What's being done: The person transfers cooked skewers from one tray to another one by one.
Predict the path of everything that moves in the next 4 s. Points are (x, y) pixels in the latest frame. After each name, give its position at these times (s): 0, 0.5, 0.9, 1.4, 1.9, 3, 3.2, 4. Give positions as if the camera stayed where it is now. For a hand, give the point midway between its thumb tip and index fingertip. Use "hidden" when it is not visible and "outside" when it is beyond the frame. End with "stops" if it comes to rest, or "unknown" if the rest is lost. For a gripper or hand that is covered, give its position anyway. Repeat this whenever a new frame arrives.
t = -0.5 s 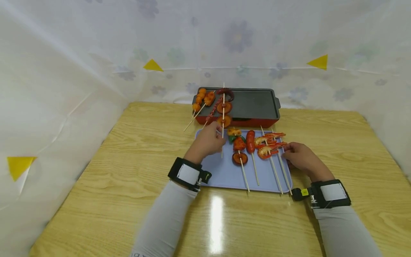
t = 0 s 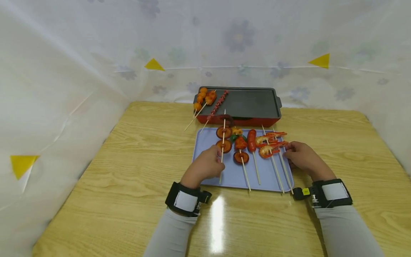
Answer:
mushroom and dark sausage skewer: (223, 142) (219, 151) (221, 153) (225, 152) stops
left hand: (222, 162) (218, 171) (221, 172) (226, 170) (224, 161) (211, 112) (210, 111) unknown

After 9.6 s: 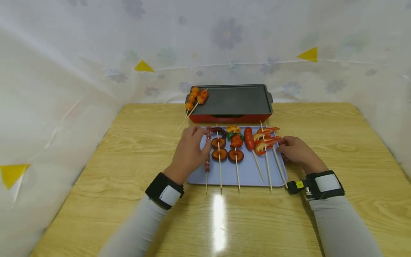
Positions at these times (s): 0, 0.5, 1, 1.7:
left hand: (210, 138) (198, 114) (195, 113) unknown

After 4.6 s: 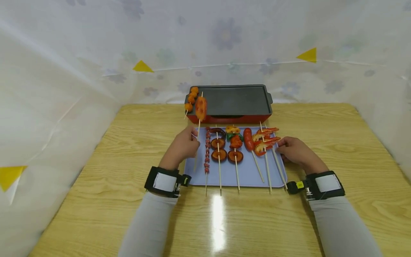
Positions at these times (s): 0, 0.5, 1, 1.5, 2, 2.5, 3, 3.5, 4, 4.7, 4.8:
chicken wing skewer: (201, 109) (201, 126) (200, 133) (200, 139) stops
left hand: (198, 140) (196, 155) (195, 162) (195, 165) (197, 168) (198, 168) (199, 154) (203, 137) (201, 129) (187, 108) unknown

